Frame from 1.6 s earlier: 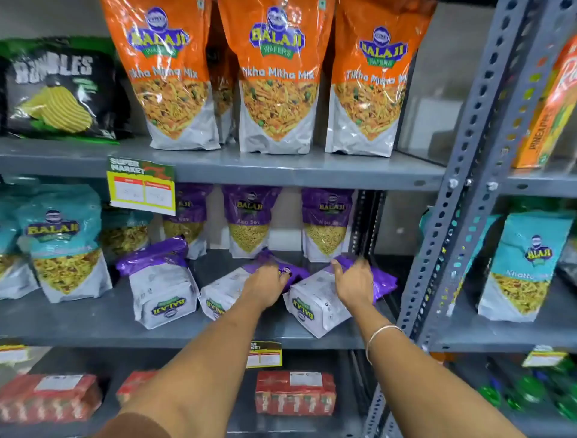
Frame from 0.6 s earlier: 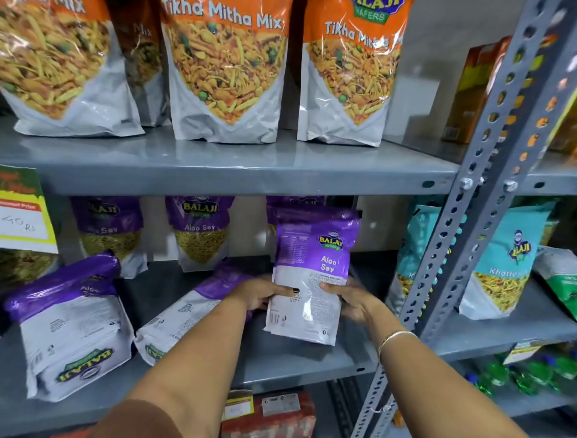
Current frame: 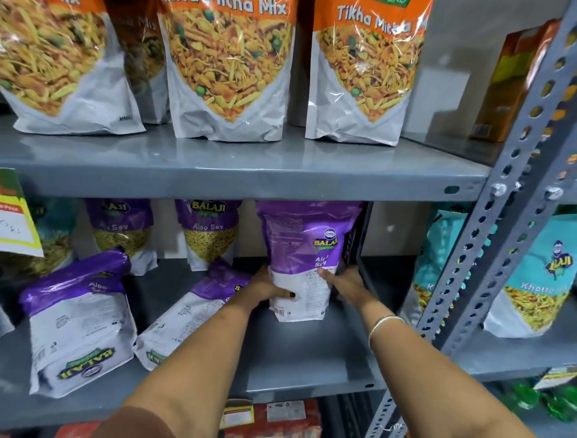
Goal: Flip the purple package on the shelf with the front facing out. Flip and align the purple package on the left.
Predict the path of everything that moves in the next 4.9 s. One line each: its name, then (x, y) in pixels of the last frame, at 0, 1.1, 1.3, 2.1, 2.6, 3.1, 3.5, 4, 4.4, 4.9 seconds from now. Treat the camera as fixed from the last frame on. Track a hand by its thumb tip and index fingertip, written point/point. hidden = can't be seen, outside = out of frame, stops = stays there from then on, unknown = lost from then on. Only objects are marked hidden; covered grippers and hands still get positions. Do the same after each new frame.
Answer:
purple Balaji Aloo Sev pouch: (304, 260) (318, 259) (316, 264) (320, 277) (345, 302) (355, 304) (360, 293) stops
purple Balaji Aloo Sev pouch: (189, 316) (189, 316) (189, 316) (189, 316) (189, 316) (189, 316) (208, 322) (209, 323) (213, 281) (203, 262)
left hand: (300, 298)/(280, 272) (309, 295)/(280, 270) (298, 291)/(281, 267) (313, 301)/(294, 276) (336, 337)/(312, 309) (353, 343)/(319, 313) (241, 322)/(228, 308) (190, 312)/(188, 325) (191, 300)/(194, 287) (178, 303)/(184, 282)
right hand: (310, 269)/(326, 272) (343, 282)/(346, 270) (336, 284)/(338, 266) (316, 288)/(331, 278) (345, 321)/(355, 299) (347, 327)/(350, 318) (274, 357)/(303, 377) (214, 310)/(220, 323) (215, 289)/(218, 275) (211, 275)/(224, 283)

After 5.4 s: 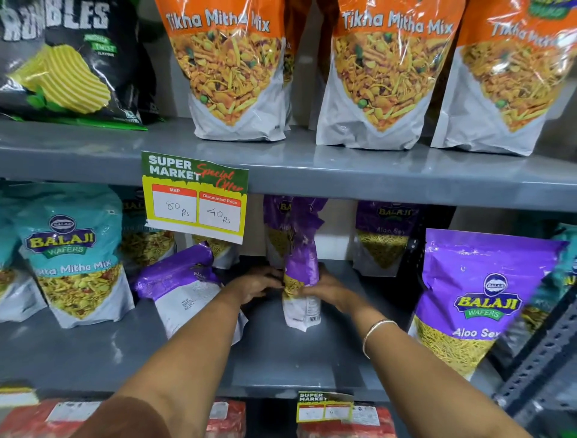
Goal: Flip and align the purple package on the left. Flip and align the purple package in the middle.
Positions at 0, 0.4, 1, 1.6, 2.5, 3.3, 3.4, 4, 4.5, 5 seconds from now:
purple Balaji Aloo Sev pouch: (302, 266) (311, 264) (311, 262) (329, 291) (352, 299) stops
purple Balaji Aloo Sev pouch: (185, 291) (185, 291) (185, 291) (185, 291) (196, 301) (200, 290) (202, 276) (211, 258) (216, 265) (224, 263)
left hand: (281, 289)/(286, 280) (289, 287)/(282, 266) (293, 290)/(289, 268) (317, 332)/(303, 295) (216, 302)/(210, 304) (180, 304)/(177, 308) (178, 297)/(179, 294) (183, 309)/(190, 278) (189, 301)/(191, 280) (196, 298)/(186, 284)
right hand: (294, 298)/(300, 274) (325, 289)/(325, 267) (308, 285)/(319, 266) (332, 320)/(341, 295) (254, 325)/(275, 333) (196, 304)/(199, 310) (191, 301)/(207, 298) (201, 292)/(215, 288) (186, 304)/(192, 284) (240, 287)/(240, 275)

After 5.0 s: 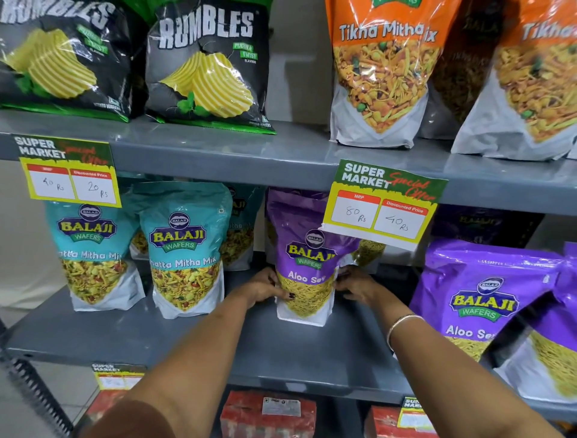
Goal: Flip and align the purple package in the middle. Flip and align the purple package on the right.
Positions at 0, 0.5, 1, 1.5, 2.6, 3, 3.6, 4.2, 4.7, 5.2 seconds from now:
purple Balaji Aloo Sev pouch: (548, 343) (548, 343) (548, 343) (548, 343) (548, 343) (548, 343) (548, 343) (548, 343) (548, 343) outside
purple Balaji Aloo Sev pouch: (476, 307) (476, 307) (476, 307) (476, 307) (476, 307) (476, 307) (446, 306) (422, 297) stops
purple Balaji Aloo Sev pouch: (308, 264) (309, 262) (316, 278) (329, 293) (285, 283) stops
left hand: (290, 297)/(279, 283) (297, 298)/(290, 268) (305, 321)/(294, 284) (318, 357)/(287, 311) (271, 359)/(255, 368) (373, 364)/(360, 359) (426, 351)/(393, 319) (398, 350)/(362, 323) (478, 378)/(456, 375) (560, 378)/(513, 343)
right hand: (333, 290)/(334, 277) (314, 293)/(321, 267) (311, 316)/(325, 283) (338, 346)/(359, 301) (322, 351)/(343, 322) (443, 402)/(457, 402) (441, 352)/(448, 316) (427, 354)/(441, 317) (549, 406)/(568, 410) outside

